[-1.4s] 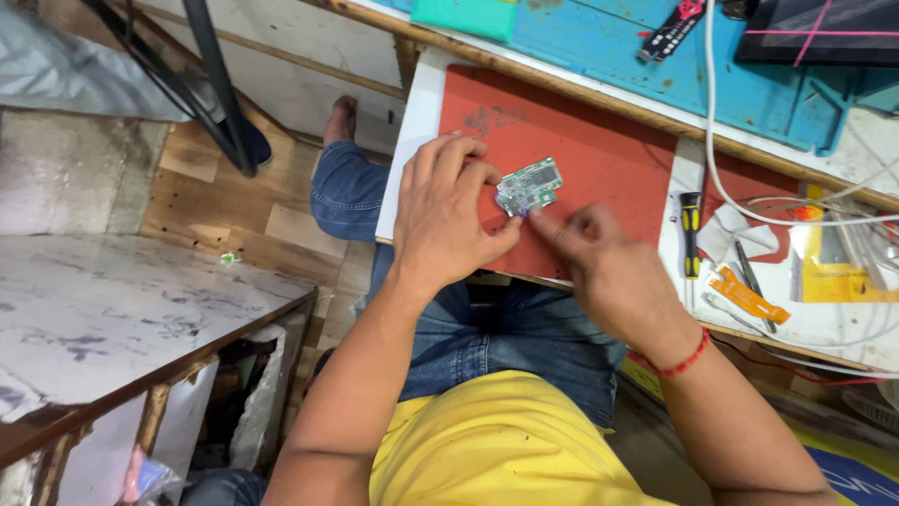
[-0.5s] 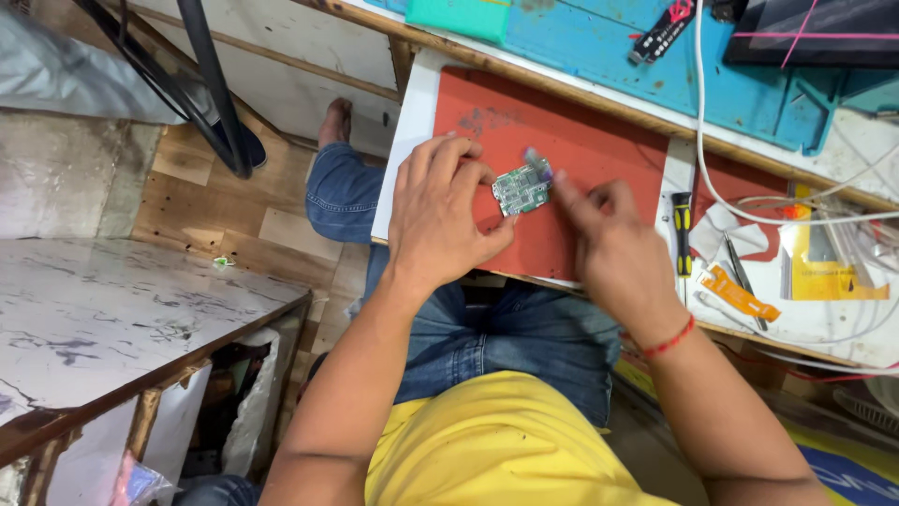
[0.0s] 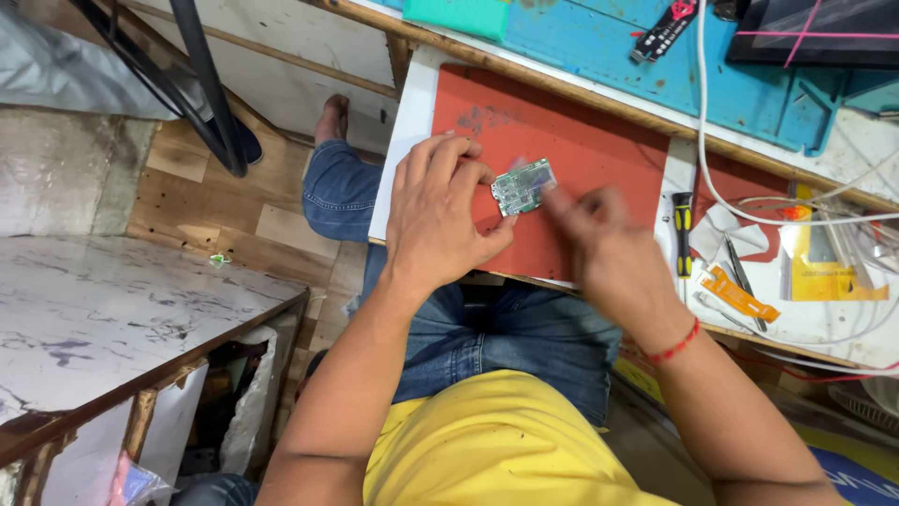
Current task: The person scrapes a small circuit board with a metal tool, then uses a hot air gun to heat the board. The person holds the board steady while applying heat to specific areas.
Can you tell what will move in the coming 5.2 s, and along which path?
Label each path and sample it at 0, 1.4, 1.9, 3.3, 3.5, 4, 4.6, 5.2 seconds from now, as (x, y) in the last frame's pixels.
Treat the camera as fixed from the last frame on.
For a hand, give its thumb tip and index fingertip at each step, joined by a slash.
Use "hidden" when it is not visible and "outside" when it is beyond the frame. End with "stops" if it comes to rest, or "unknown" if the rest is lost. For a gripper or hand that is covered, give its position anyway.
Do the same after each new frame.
purple-handled toothbrush: (544, 190) (557, 177) (532, 214) (536, 215) (543, 213) (555, 189) (551, 195) (533, 210)
right hand: (582, 235)/(548, 187) (589, 228)/(566, 181) (579, 259)/(540, 208) (580, 256)/(548, 213) (586, 258)/(549, 212) (588, 253)/(560, 192) (587, 252)/(560, 199) (585, 258)/(546, 212)

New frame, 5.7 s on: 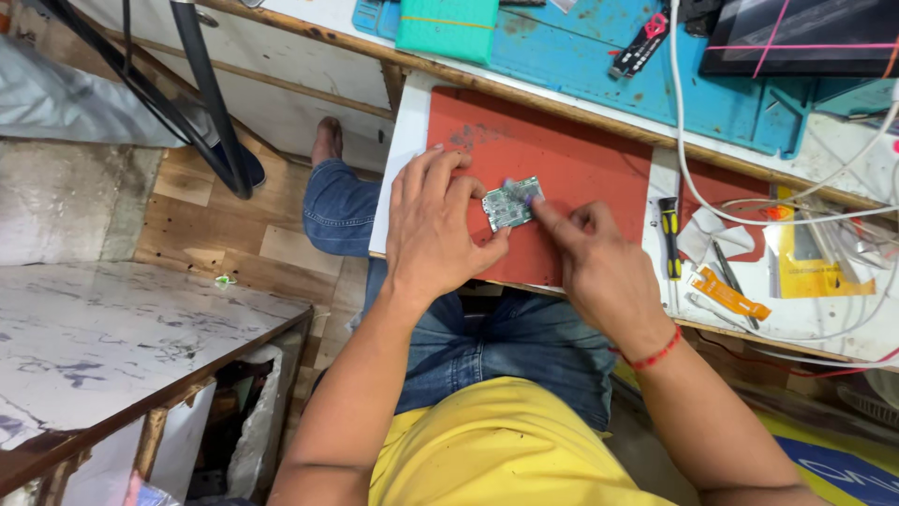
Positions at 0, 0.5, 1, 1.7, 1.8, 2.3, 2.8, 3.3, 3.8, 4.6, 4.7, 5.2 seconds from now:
purple-handled toothbrush: (531, 200) (542, 195) (546, 181) (518, 213) (537, 195) (542, 184) (537, 186) (543, 183) (530, 223) (515, 224) (543, 185) (529, 186)
right hand: (566, 250)/(539, 209) (578, 245)/(551, 205) (577, 226)/(552, 185) (562, 248)/(526, 209) (573, 242)/(542, 202) (575, 231)/(546, 188) (570, 232)/(541, 189) (577, 231)/(549, 190) (572, 260)/(534, 222) (558, 260)/(520, 220) (580, 234)/(551, 193) (565, 232)/(537, 191)

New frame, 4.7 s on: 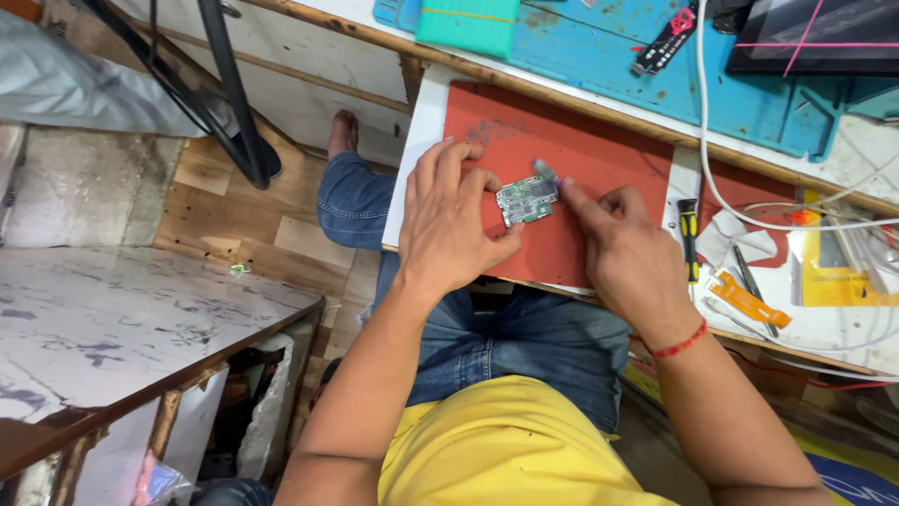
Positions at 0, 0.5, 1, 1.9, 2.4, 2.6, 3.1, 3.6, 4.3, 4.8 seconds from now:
purple-handled toothbrush: (559, 183) (545, 183) (564, 184) (533, 214) (536, 217) (529, 219) (539, 214) (536, 190) (538, 203) (526, 224)
right hand: (596, 234)/(568, 191) (580, 232)/(554, 189) (594, 230)/(573, 190) (577, 253)/(541, 211) (580, 254)/(546, 214) (572, 260)/(539, 217) (576, 255)/(548, 208) (578, 249)/(547, 202) (579, 254)/(551, 210) (573, 269)/(539, 227)

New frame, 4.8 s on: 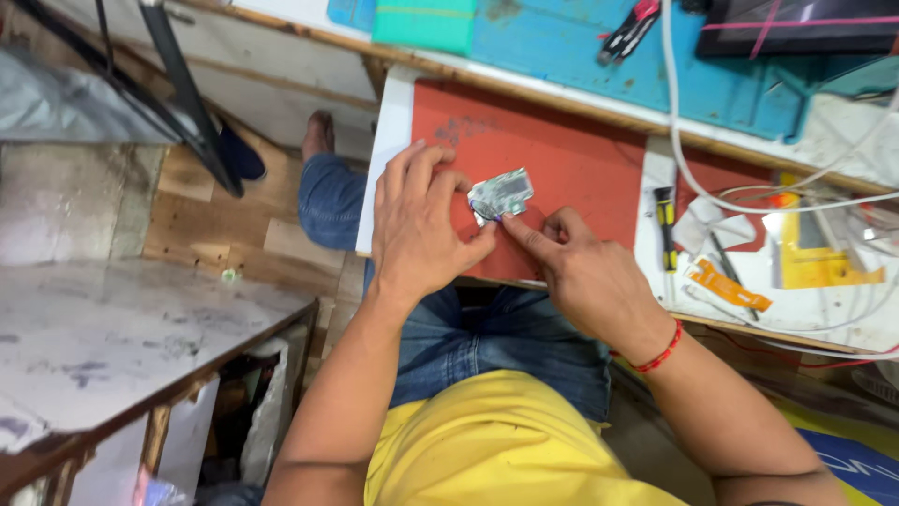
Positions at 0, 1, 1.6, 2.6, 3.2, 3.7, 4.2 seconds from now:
purple-handled toothbrush: (501, 219) (499, 214) (509, 210) (504, 206) (527, 184) stops
right hand: (552, 261)/(515, 221) (544, 259)/(511, 213) (550, 256)/(516, 207) (547, 247)/(515, 206) (564, 231)/(537, 186) (568, 226)/(540, 183) (565, 233)/(533, 185)

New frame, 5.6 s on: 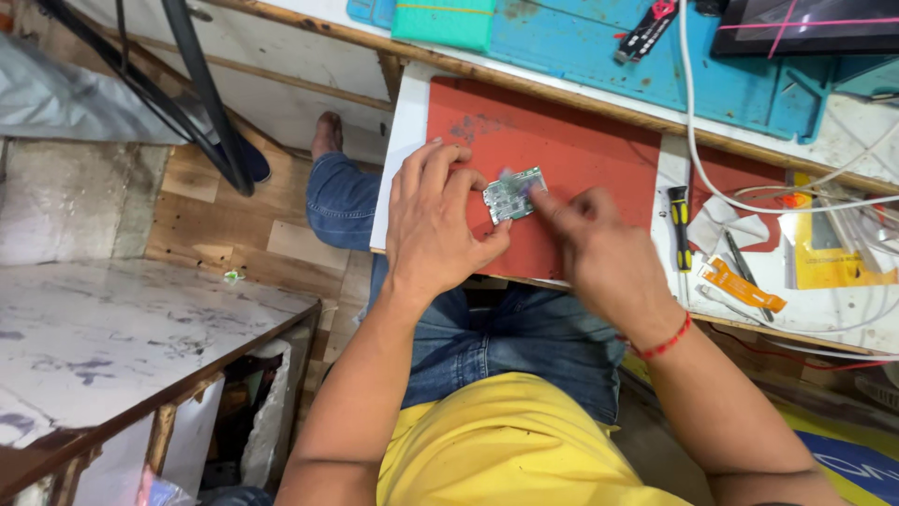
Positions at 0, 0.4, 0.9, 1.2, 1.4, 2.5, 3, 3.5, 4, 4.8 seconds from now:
purple-handled toothbrush: (530, 191) (514, 214) (547, 218) (546, 202) (539, 177) (536, 221) (540, 204) (534, 207) (511, 215) (518, 193)
left hand: (500, 225)/(476, 191) (502, 225)/(479, 191) (503, 224)/(480, 187) (505, 224)/(482, 183) (501, 227)/(479, 189) (507, 225)/(482, 186) (508, 221)/(485, 180) (507, 221)/(484, 187) (504, 222)/(483, 185) (507, 209)/(480, 167)
right hand: (567, 240)/(536, 195) (559, 254)/(526, 214) (578, 262)/(549, 210) (578, 241)/(549, 191) (583, 243)/(553, 195) (563, 244)/(538, 204) (579, 253)/(550, 204) (579, 253)/(542, 213) (555, 246)/(516, 210) (575, 225)/(527, 194)

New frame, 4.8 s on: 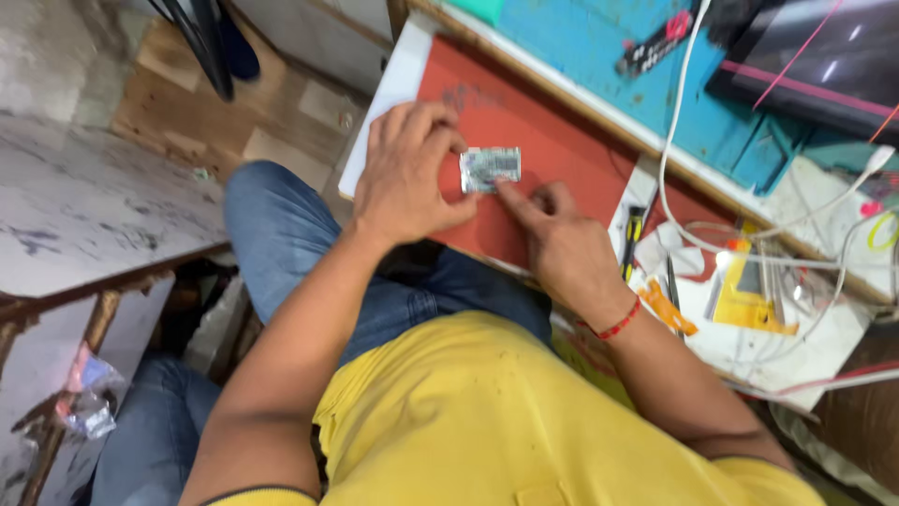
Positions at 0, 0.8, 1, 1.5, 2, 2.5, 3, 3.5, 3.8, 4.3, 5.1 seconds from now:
small green circuit board: (490, 169) (499, 162) (494, 179) (491, 192) (500, 183) (496, 188) (495, 184) (504, 176) stops
purple-handled toothbrush: (499, 184) (521, 168) (530, 182) (526, 180) (523, 174) (537, 185) (566, 192) (533, 181) (520, 179) (506, 198) (507, 185)
left hand: (484, 196)/(469, 148) (483, 197)/(472, 145) (477, 205)/(473, 148) (468, 216)/(458, 173) (476, 210)/(465, 167) (473, 217)/(463, 171) (479, 214)/(469, 166) (483, 210)/(476, 167) (484, 208)/(475, 160) (482, 208)/(473, 165) (482, 202)/(473, 154)
right hand: (543, 229)/(507, 187) (511, 244)/(521, 179) (554, 235)/(535, 177) (549, 227)/(531, 186) (560, 227)/(529, 180) (568, 244)/(545, 183) (559, 233)/(567, 192) (553, 238)/(541, 182) (544, 241)/(527, 180) (538, 248)/(514, 196) (538, 230)/(514, 186)

